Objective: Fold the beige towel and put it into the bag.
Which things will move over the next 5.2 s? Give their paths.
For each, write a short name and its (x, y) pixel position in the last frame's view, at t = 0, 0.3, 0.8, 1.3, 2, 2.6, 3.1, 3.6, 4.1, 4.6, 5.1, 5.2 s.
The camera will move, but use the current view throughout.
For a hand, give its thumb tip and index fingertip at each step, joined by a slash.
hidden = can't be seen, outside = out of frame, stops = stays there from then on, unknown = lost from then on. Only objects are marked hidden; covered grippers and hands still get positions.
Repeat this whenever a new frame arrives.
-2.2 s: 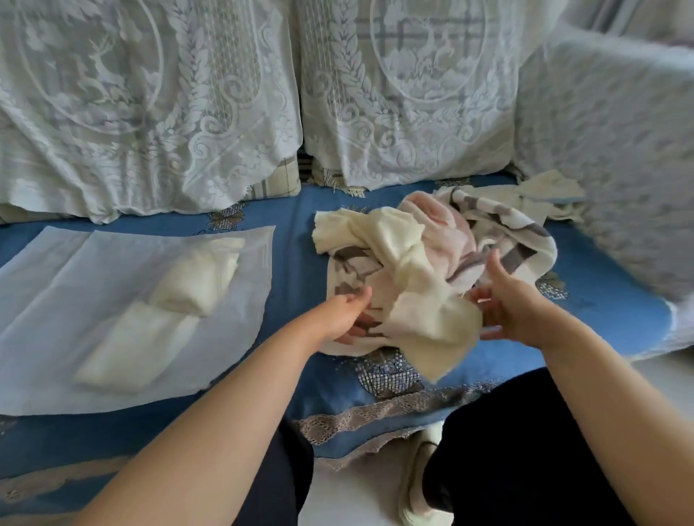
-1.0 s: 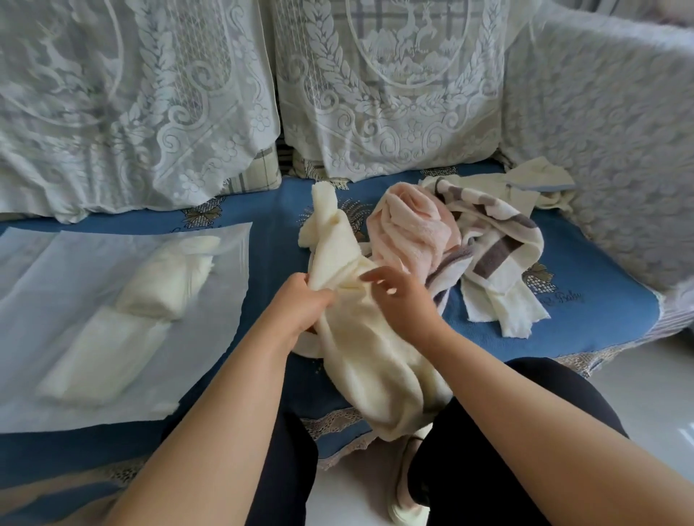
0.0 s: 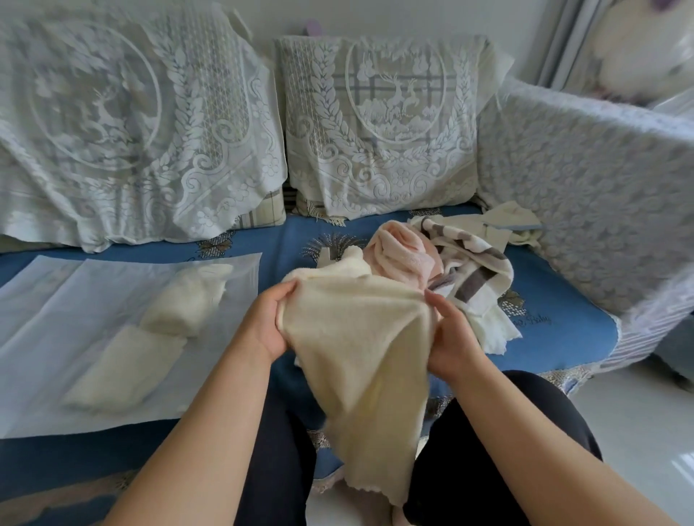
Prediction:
beige towel: (360, 347) (375, 278) (380, 230) (371, 289) (372, 303) (373, 305) (372, 309) (375, 302) (368, 311) (378, 306) (380, 321) (382, 316)
left hand: (301, 283)/(314, 287) (267, 198)/(274, 212) (238, 136)/(256, 147) (271, 205)/(284, 209) (323, 314)/(312, 322) (299, 331)/(279, 335) (294, 343)/(284, 343) (309, 324)/(299, 326) (301, 350)/(277, 346) (299, 334)/(281, 314) (303, 376)/(311, 387) (308, 358)/(317, 367)
right hand: (418, 291)/(391, 297) (461, 197)/(448, 197) (535, 120)/(536, 107) (458, 185)/(468, 162) (439, 306)/(447, 311) (445, 326)/(448, 323) (434, 336)/(452, 340) (450, 308)/(452, 312) (439, 339)/(447, 361) (458, 358)/(469, 357) (492, 352)/(488, 337) (492, 336)/(482, 322)

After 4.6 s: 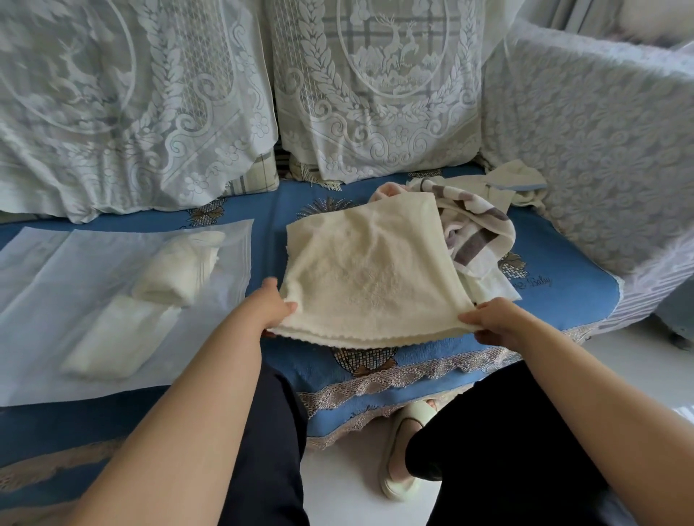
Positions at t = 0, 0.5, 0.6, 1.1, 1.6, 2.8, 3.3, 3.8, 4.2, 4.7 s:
beige towel: (374, 271) (377, 286) (378, 280) (367, 245) (367, 254) (381, 289) (401, 284) (395, 289) (392, 287) (414, 279)
left hand: (293, 300)/(275, 281) (298, 342)/(306, 352) (303, 324)/(313, 333) (292, 245)/(287, 266) (308, 249)/(305, 266) (311, 287)/(288, 287) (403, 305)/(385, 249) (359, 280)/(338, 248) (363, 290)/(331, 261) (399, 277)/(386, 247)
right hand: (456, 321)/(467, 321) (490, 315)/(486, 300) (490, 299)/(481, 285) (442, 200)/(434, 203) (411, 214)/(433, 210) (311, 314)/(325, 272) (378, 249)/(373, 270) (376, 294)/(388, 260) (383, 272)/(390, 253) (411, 271)/(409, 264)

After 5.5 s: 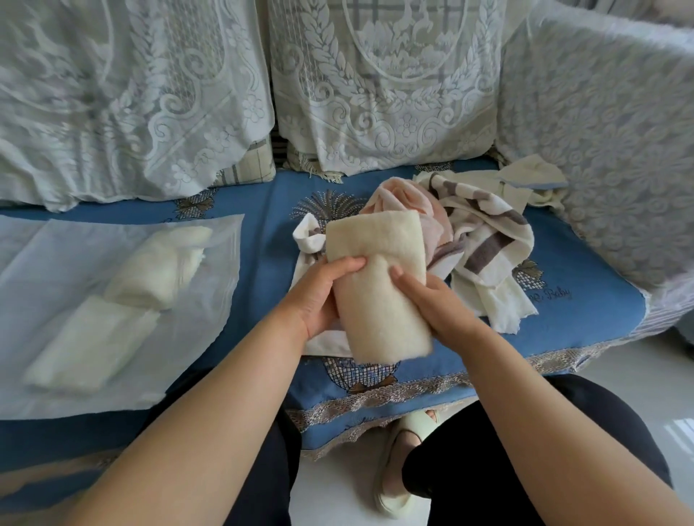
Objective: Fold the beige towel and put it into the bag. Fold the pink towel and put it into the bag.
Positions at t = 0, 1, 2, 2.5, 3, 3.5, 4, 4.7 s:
beige towel: (380, 284) (264, 313) (198, 330) (214, 314) (171, 300) (103, 328) (110, 322) (110, 322)
pink towel: (410, 206) (410, 206) (410, 206) (410, 206) (410, 206) (410, 206) (410, 206) (398, 234)
translucent plastic zip bag: (108, 312) (15, 318) (34, 314) (32, 309) (25, 310) (39, 305) (44, 310) (76, 305)
left hand: (370, 262)/(373, 255) (164, 334)/(136, 285) (152, 371)/(134, 317) (113, 346)/(119, 304) (118, 337)/(106, 286) (119, 338)/(108, 289) (123, 335)/(102, 290) (295, 278)/(298, 264)
right hand: (390, 271)/(377, 275) (244, 300)/(258, 311) (191, 333)/(179, 325) (205, 312)/(201, 303) (160, 310)/(155, 307) (125, 340)/(128, 335) (190, 322)/(183, 331) (409, 252)/(416, 251)

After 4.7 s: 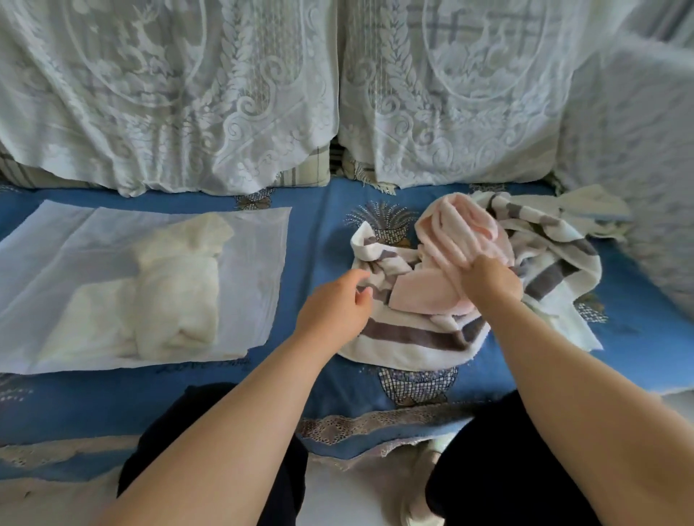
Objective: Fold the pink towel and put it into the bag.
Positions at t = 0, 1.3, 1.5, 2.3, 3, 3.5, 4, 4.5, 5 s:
pink towel: (455, 252) (377, 303) (373, 300) (411, 301) (395, 304) (394, 303) (383, 308) (388, 313) (392, 303)
left hand: (368, 284)/(369, 271) (326, 276)/(311, 265) (314, 244)/(320, 245) (318, 274)/(308, 232) (360, 266)/(368, 258) (356, 222)/(353, 233) (388, 229)/(385, 241) (393, 245)/(405, 215) (390, 224)/(397, 231)
right hand: (472, 271)/(477, 271) (439, 334)/(437, 328) (416, 346)/(413, 345) (390, 378)/(397, 343) (445, 281)/(424, 294) (425, 251)/(407, 246) (399, 246)/(399, 260) (401, 253)/(404, 257) (410, 263)/(397, 244)

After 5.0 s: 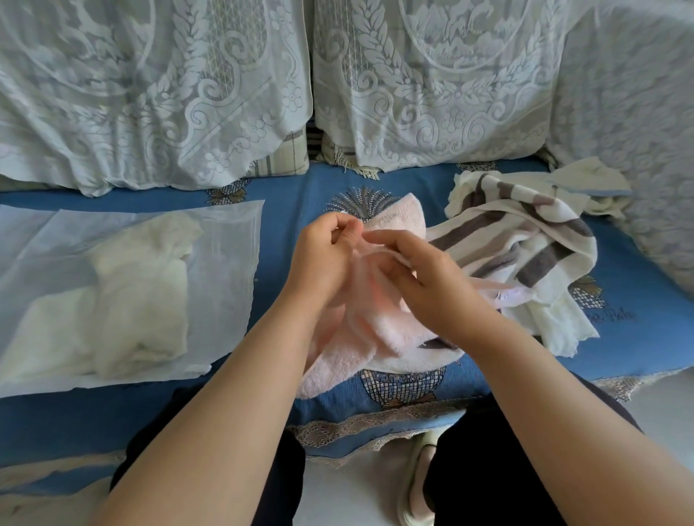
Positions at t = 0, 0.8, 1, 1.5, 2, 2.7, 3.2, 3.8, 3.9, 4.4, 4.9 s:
pink towel: (367, 304) (394, 301) (408, 290) (394, 260) (380, 276) (392, 207) (397, 326) (394, 277) (394, 288) (386, 284) (380, 286)
left hand: (358, 218)/(366, 225) (390, 243)/(392, 229) (367, 279)/(378, 276) (271, 206)/(230, 225) (212, 182)/(187, 182) (171, 92)/(155, 91) (264, 368)/(259, 369) (266, 243)/(275, 241) (279, 262)/(280, 257) (271, 262)/(272, 249) (294, 255)/(265, 271)
right hand: (380, 262)/(365, 241) (422, 212)/(429, 204) (453, 185)/(458, 183) (553, 179)/(549, 172) (559, 200)/(556, 206) (662, 74)/(648, 88) (519, 317)/(516, 325) (510, 212)/(507, 227) (492, 234)/(495, 239) (481, 234)/(486, 240) (426, 232)/(441, 216)

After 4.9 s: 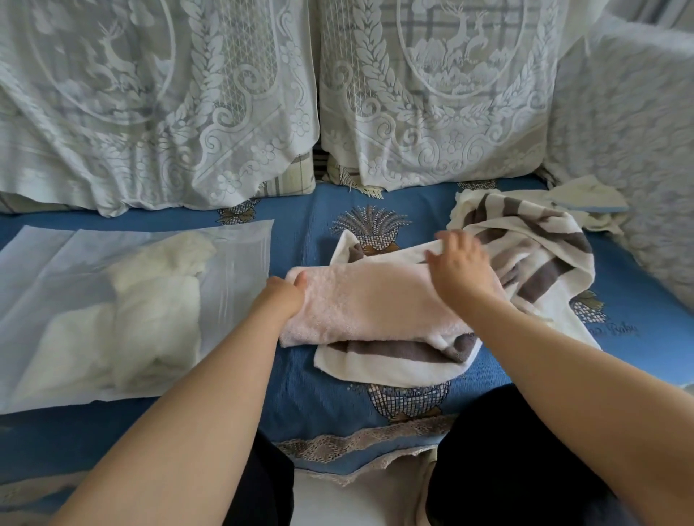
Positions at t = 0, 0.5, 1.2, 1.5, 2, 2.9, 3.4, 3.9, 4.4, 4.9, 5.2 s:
pink towel: (385, 302) (408, 297) (418, 300) (417, 300) (419, 302) (409, 298) (437, 289) (420, 261) (375, 255) (344, 280) (289, 300)
translucent plastic zip bag: (121, 312) (121, 312) (121, 312) (121, 312) (121, 312) (121, 312) (121, 312) (121, 312) (121, 312) (97, 312) (87, 316)
left hand: (302, 272)/(273, 288) (335, 276)/(317, 258) (393, 286)/(367, 249) (400, 295)/(358, 261) (404, 300)/(360, 268) (377, 284)/(359, 258) (402, 254)/(409, 261) (375, 226)/(423, 245) (350, 231)/(378, 241) (268, 288)/(262, 292) (214, 315)/(213, 262)
right hand: (429, 249)/(442, 234) (342, 312)/(343, 288) (401, 278)/(413, 268) (382, 269)/(386, 265) (364, 276)/(367, 275) (392, 255)/(411, 243) (396, 241)/(399, 268) (433, 262)/(411, 269) (395, 237)/(398, 221) (348, 255)/(353, 274) (288, 272)/(296, 287)

